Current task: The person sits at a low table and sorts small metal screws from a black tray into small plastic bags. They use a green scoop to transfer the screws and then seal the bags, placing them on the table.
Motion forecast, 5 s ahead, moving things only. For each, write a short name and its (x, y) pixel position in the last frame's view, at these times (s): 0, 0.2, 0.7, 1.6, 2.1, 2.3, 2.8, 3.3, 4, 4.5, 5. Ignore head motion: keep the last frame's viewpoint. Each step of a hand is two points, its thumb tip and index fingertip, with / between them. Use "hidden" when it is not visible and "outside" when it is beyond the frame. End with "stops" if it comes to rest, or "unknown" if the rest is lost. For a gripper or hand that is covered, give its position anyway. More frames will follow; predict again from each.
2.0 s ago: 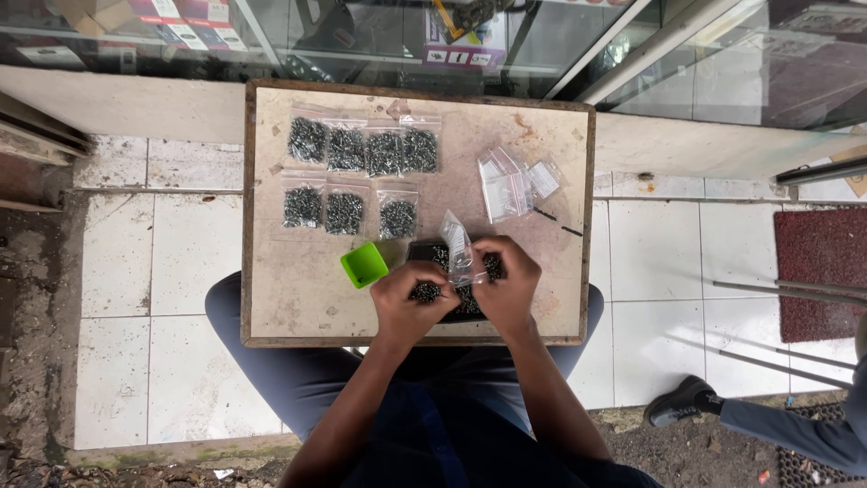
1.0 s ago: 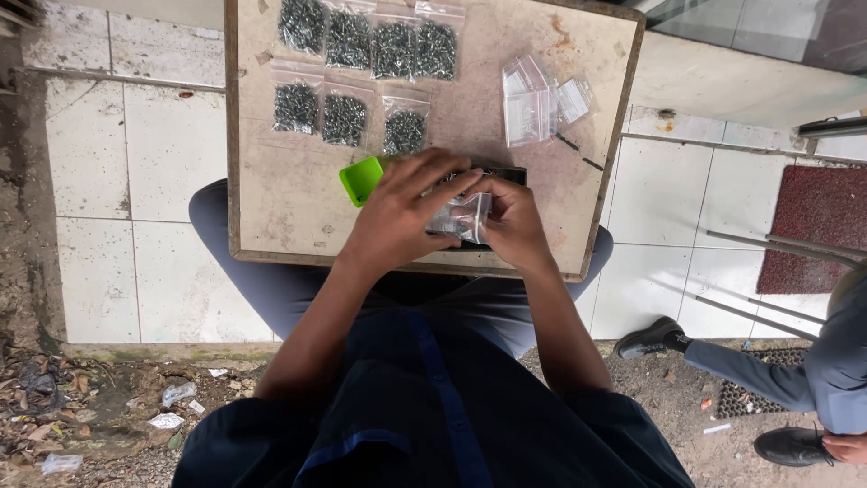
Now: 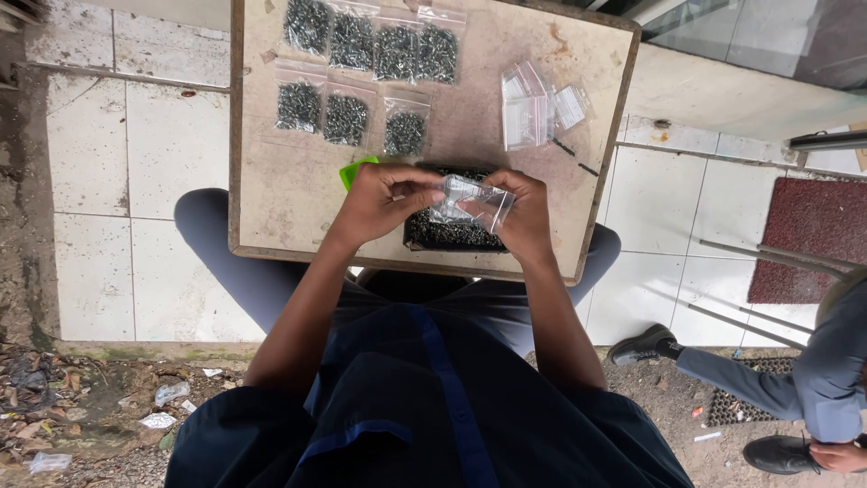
small clear zip bag with white label: (473, 202) (470, 200) (473, 207) (386, 236) (405, 238) (408, 236) (405, 233) (404, 234) (408, 232) (431, 222) (443, 224)
left hand: (442, 195)/(444, 176) (440, 181)/(441, 176) (459, 213)/(477, 187) (392, 241)/(390, 205) (415, 246)/(413, 209) (419, 242)/(417, 206) (417, 244)/(410, 206) (418, 245)/(408, 206) (428, 242)/(412, 203) (451, 236)/(440, 186) (462, 237)/(451, 189)
right hand: (458, 200)/(479, 192) (451, 198)/(469, 188) (463, 190)/(462, 193) (450, 220)/(450, 207) (474, 238)/(477, 204) (471, 223)/(465, 199) (441, 233)/(427, 223) (447, 236)/(442, 232) (477, 202)/(472, 192) (482, 186)/(471, 196) (480, 206)/(467, 215)

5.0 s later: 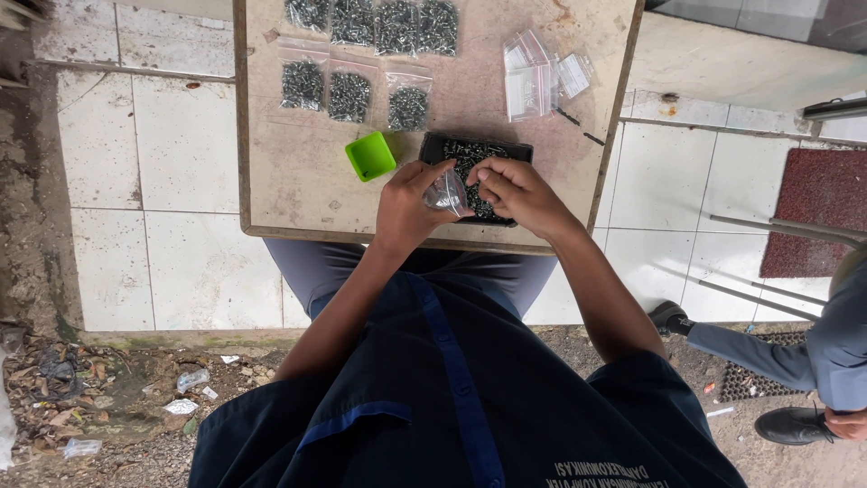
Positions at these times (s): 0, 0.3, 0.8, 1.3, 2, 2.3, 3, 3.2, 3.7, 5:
small clear zip bag with white label: (447, 194) (453, 193) (462, 196) (460, 193) (467, 188) (468, 188) (466, 185) (469, 188) (468, 182) hidden
left hand: (466, 206)/(453, 158) (475, 203)/(464, 163) (484, 201)/(474, 165) (483, 193)/(473, 161) (491, 182)/(484, 149) (495, 184)/(489, 152) (491, 181)/(482, 148) (492, 184)/(483, 153) (483, 186)/(483, 156) (443, 175)/(442, 175)
right hand: (482, 173)/(470, 184) (468, 184)/(468, 181) (485, 183)/(481, 178) (479, 174)/(474, 172) (489, 169)/(481, 160) (496, 165)/(486, 153) (508, 166)/(481, 129) (506, 174)/(481, 135) (481, 171)/(475, 149) (497, 193)/(490, 188)

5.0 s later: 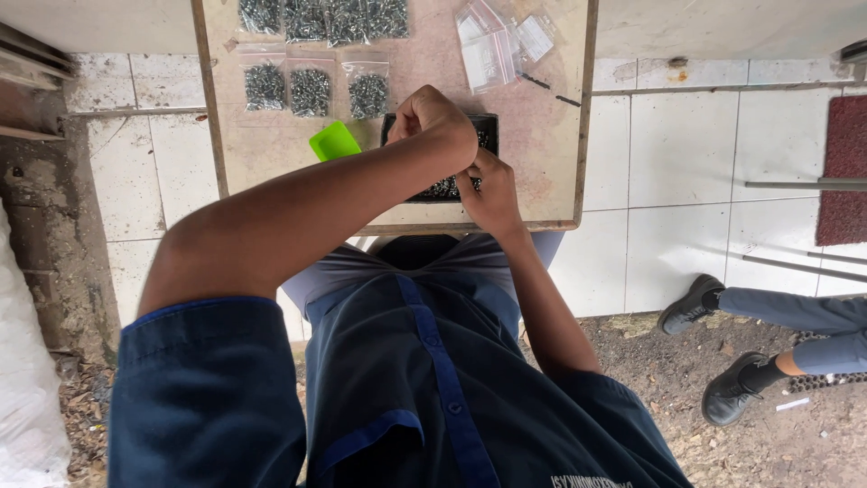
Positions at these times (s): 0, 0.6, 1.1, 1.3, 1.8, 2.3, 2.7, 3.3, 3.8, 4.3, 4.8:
small clear zip bag with white label: hidden (427, 163) (403, 168) (407, 119) (452, 44) stops
green square plastic scoop: (335, 142) (335, 142) (335, 142) (335, 142) (335, 142) (350, 159) (353, 167) stops
left hand: (405, 157)/(402, 157) (400, 182)/(428, 134) (399, 163)/(399, 127) (382, 94)/(392, 101) (404, 64)/(405, 47) (370, 170)/(348, 135) (366, 185)/(358, 145) (364, 188)/(360, 148) (362, 187)/(358, 143) stops
right hand: (464, 170)/(457, 166) (461, 167)/(451, 162) (466, 162)/(453, 160) (465, 165)/(455, 160) (464, 169)/(455, 164) (462, 166)/(453, 155) (437, 173)/(438, 150) (405, 174)/(396, 141) (416, 207)/(396, 175) (453, 189)/(437, 155) (457, 173)/(451, 169)

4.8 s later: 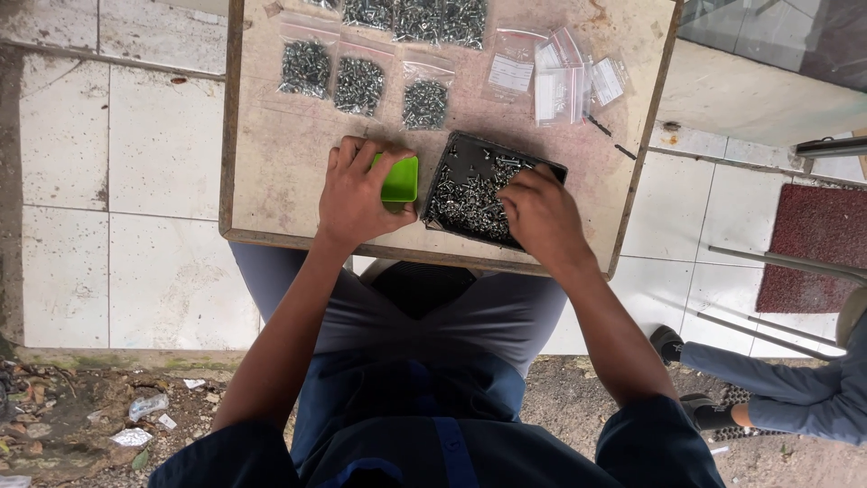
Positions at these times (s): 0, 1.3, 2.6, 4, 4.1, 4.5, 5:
green square plastic scoop: (397, 179) (398, 176) (399, 176) (381, 186) (380, 187) (391, 185) (389, 186)
left hand: (401, 203)/(411, 153) (402, 200)/(410, 150) (404, 203)/(412, 150) (402, 186)/(397, 158) stops
right hand: (503, 206)/(499, 200) (440, 226)/(437, 198) (425, 229)/(443, 242) (387, 180)/(382, 188) (388, 179)/(380, 188) (429, 151)/(414, 151) (393, 170)/(386, 165)

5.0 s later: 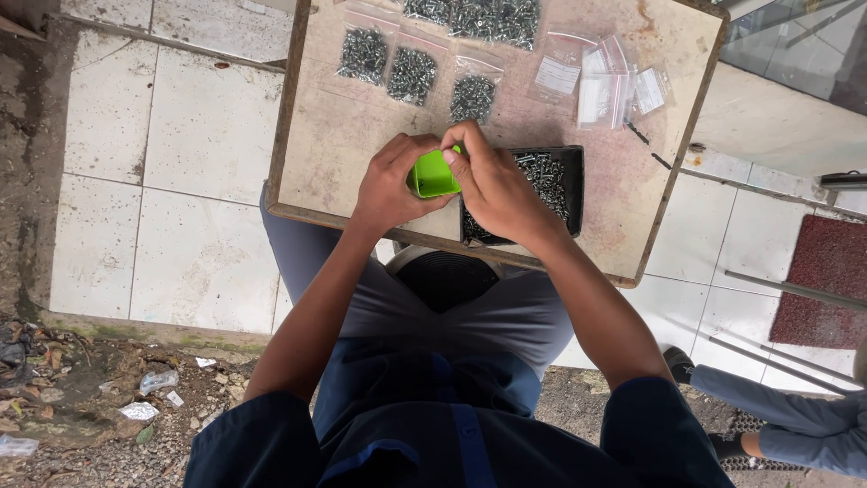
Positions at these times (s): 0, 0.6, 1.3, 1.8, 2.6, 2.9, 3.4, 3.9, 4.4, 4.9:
right hand: (448, 155)/(440, 150) (440, 160)/(435, 146) (435, 144)/(437, 143) (429, 151)/(429, 142) (442, 150)/(443, 140) (432, 153)/(442, 145) (436, 146)/(452, 144) (455, 162)/(448, 156) (440, 170)/(445, 154) (432, 170)/(444, 152)

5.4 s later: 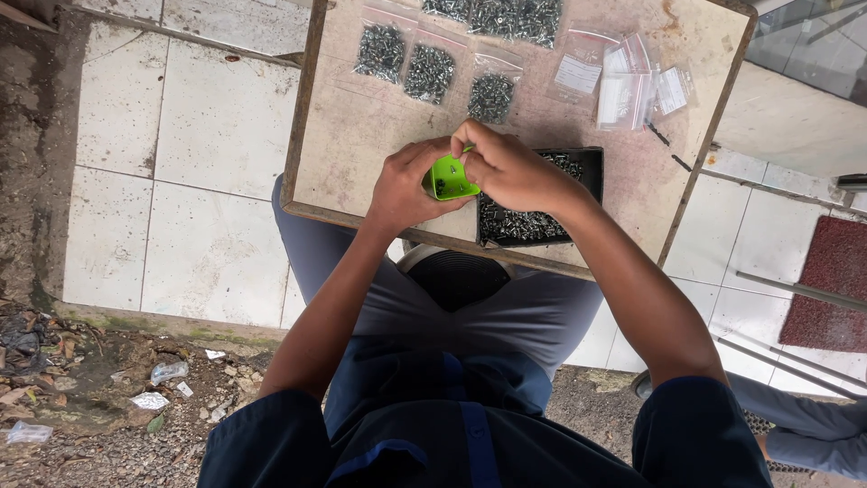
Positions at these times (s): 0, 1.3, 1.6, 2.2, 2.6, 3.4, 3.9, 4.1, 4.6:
green square plastic scoop: (454, 176) (455, 174) (453, 174) (454, 175) (454, 174) (453, 170) (465, 168) (516, 180) (547, 199)
left hand: (471, 190)/(460, 151) (472, 190)/(463, 148) (471, 190)/(462, 148) (468, 189)/(453, 150) (474, 193)/(456, 149) (471, 188)/(458, 144) (492, 181)/(473, 138) (517, 185)/(543, 166) (531, 201)/(562, 209)
right hand: (469, 157)/(456, 158) (483, 167)/(464, 149) (466, 160)/(458, 148) (456, 137)/(457, 132) (462, 132)/(464, 125) (480, 118)/(472, 110) (532, 166)/(510, 167) (548, 169)/(510, 174) (534, 171)/(517, 177)

